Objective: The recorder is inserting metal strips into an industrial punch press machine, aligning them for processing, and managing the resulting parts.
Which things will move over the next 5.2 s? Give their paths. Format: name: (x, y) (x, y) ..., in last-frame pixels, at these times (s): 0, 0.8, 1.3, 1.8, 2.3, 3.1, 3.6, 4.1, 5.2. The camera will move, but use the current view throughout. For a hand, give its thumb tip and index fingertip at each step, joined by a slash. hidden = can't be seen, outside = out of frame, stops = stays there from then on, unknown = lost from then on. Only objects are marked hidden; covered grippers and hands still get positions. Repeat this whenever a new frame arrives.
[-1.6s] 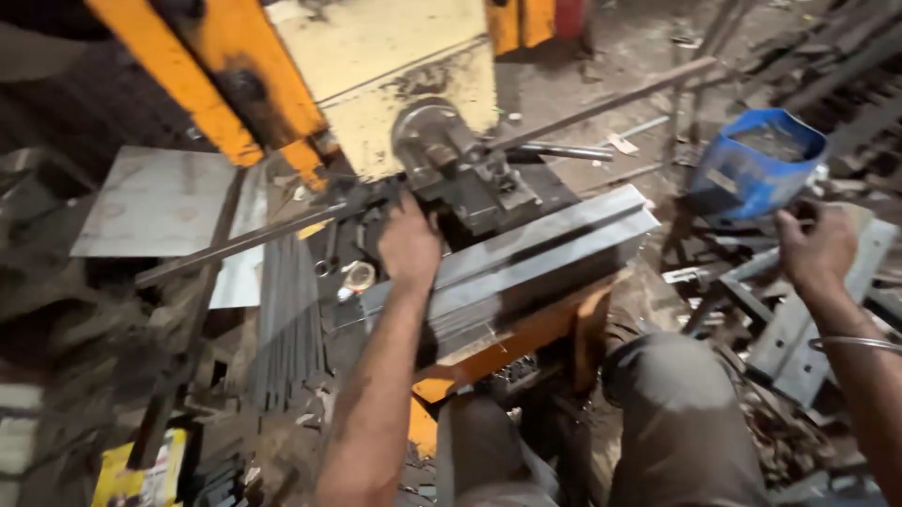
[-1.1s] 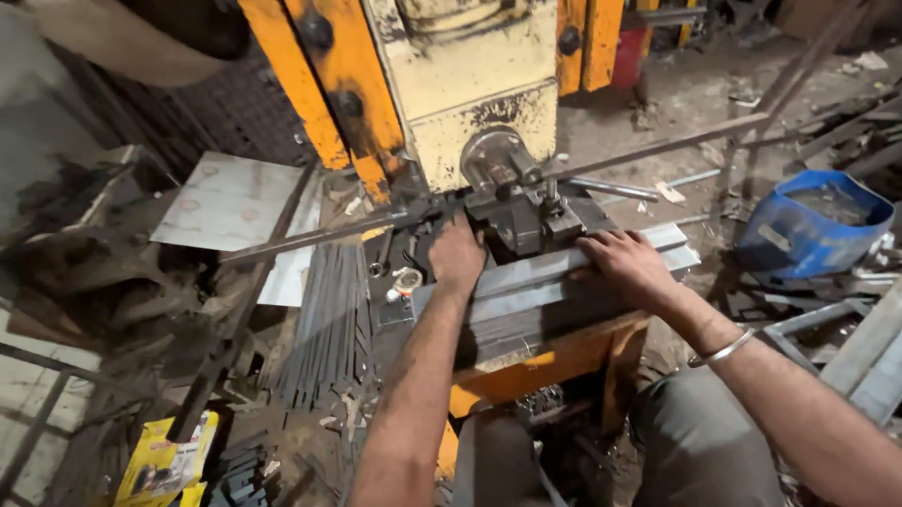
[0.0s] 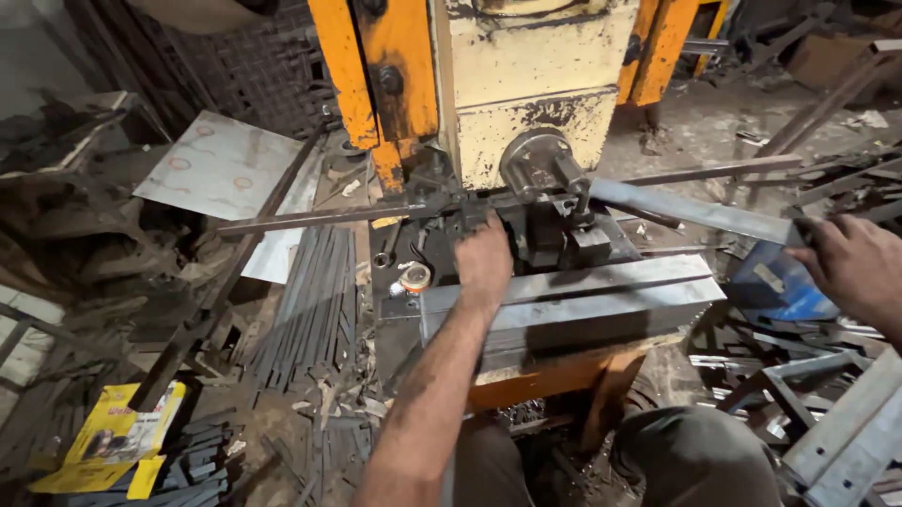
flat gray metal strip: (754, 225) (625, 196) (601, 189) (597, 189) stops
right hand: (787, 248)/(810, 227) (647, 207)/(644, 179) (617, 198)/(614, 176) (609, 203)/(613, 177) (605, 199)/(612, 174) (606, 199)/(611, 176) (605, 200)/(612, 177) (602, 203)/(612, 173) (592, 197)/(589, 180)

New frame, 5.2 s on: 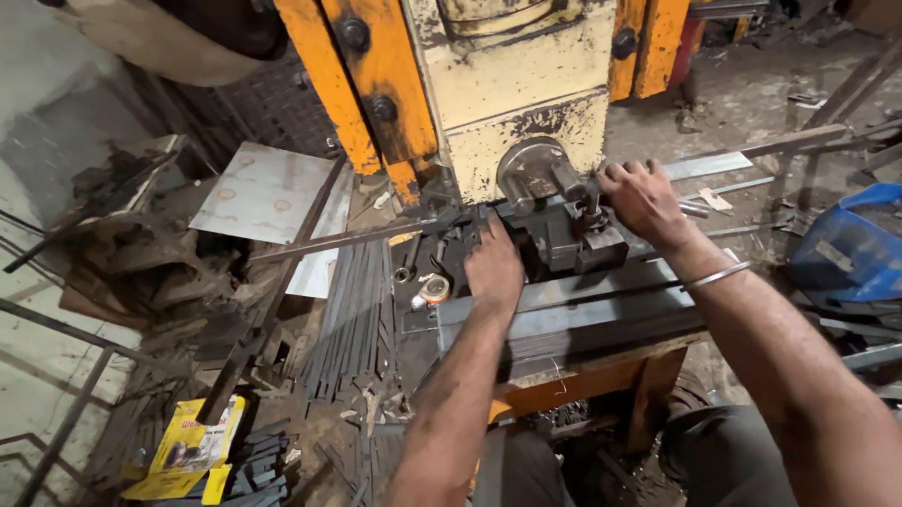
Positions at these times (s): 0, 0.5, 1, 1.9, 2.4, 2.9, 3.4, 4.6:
flat gray metal strip: (609, 183) (750, 167) (894, 141) (661, 184) (609, 183) (610, 186) (611, 185) (619, 185)
right hand: (607, 194)/(602, 177) (741, 180)/(745, 173) outside (657, 178)/(659, 184) (598, 183)/(592, 191) (608, 189)/(602, 198) (605, 186)/(601, 196) (612, 205)/(621, 177)

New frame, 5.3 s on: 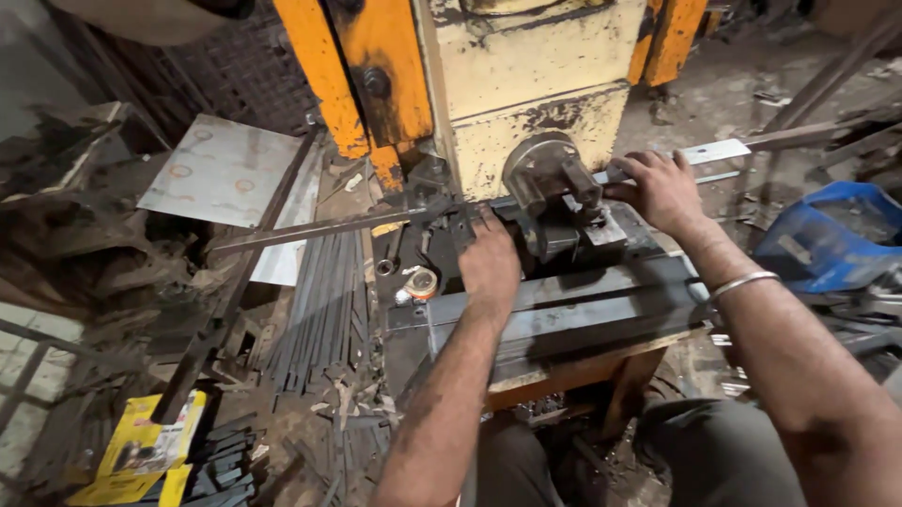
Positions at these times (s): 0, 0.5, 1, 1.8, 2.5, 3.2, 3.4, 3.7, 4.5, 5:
flat gray metal strip: (609, 175) (629, 177) outside outside outside outside outside outside outside hidden
flat gray metal strip: hidden hidden hidden (563, 278) (563, 278) (563, 278) (563, 278) (566, 277) (756, 178) (637, 161)
left hand: (493, 240)/(476, 206) (493, 244)/(472, 204) (487, 235)/(486, 238) (500, 230)/(474, 229) (503, 227)/(480, 227) (490, 237)/(487, 240) (495, 238)/(488, 237) (492, 236)/(481, 237) (498, 215)/(477, 195) (485, 228)/(462, 222)
right hand: (608, 193)/(615, 160) (641, 179)/(644, 155) outside (849, 379)/(881, 404) (813, 382)/(855, 401) (838, 313)/outside (773, 243)/(814, 229) (618, 287)/(611, 249) (748, 201)/(777, 165) (654, 172)/(673, 144)

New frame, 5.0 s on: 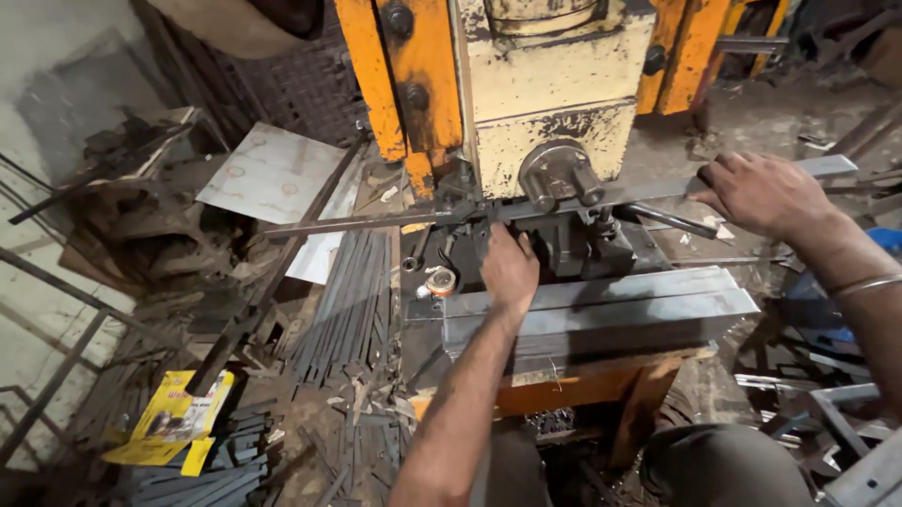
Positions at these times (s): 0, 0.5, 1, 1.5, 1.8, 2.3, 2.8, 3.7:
flat gray metal strip: (676, 187) (659, 199) (634, 199) (631, 200) (632, 196) stops
left hand: (524, 235)/(503, 228) (525, 245)/(504, 229) (528, 248)/(503, 223) (520, 253)/(499, 211) stops
right hand: (692, 197)/(714, 174) (666, 200)/(688, 188) (669, 205)/(677, 187) (653, 213)/(666, 195) (649, 207)/(663, 183) stops

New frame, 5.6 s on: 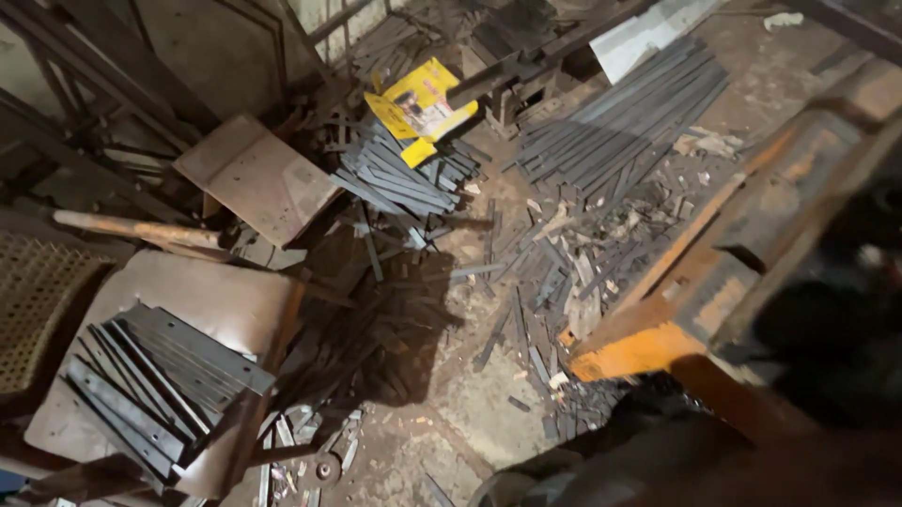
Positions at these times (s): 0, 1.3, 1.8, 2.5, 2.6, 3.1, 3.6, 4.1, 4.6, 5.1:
left hand: (663, 243)/(656, 209) outside outside outside outside outside outside outside outside outside

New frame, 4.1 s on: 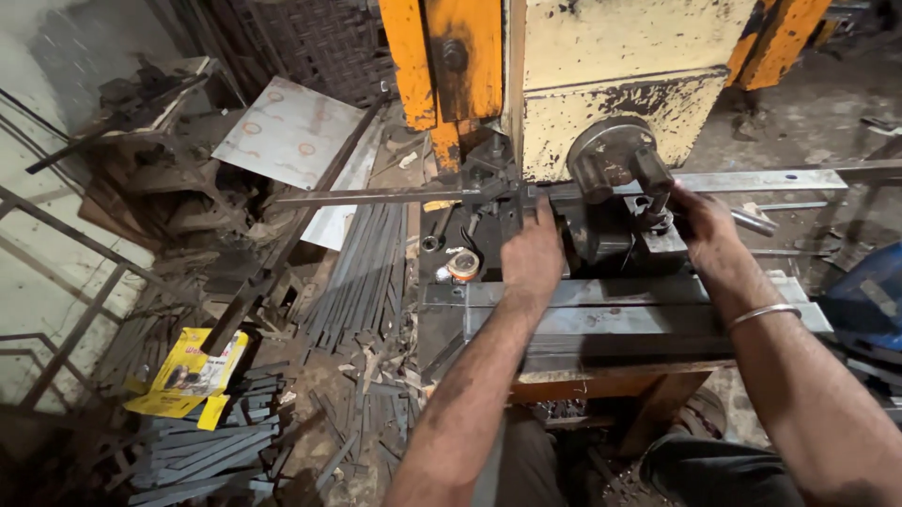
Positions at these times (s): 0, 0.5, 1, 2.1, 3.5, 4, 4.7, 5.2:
flat gray metal strip: (684, 182) (690, 181) (690, 180) hidden hidden outside outside outside
left hand: (550, 233)/(538, 196) (561, 233)/(535, 191) (558, 234)/(535, 192) (630, 215)/(620, 202) (600, 233)/(584, 224) (587, 230)/(567, 194) (579, 228)/(558, 198) (576, 228)/(558, 195)
right hand: (677, 181)/(667, 185) (703, 178)/(696, 184) (696, 179)/(685, 188) (560, 113)/(558, 116) (712, 164)/(717, 164) outside outside outside

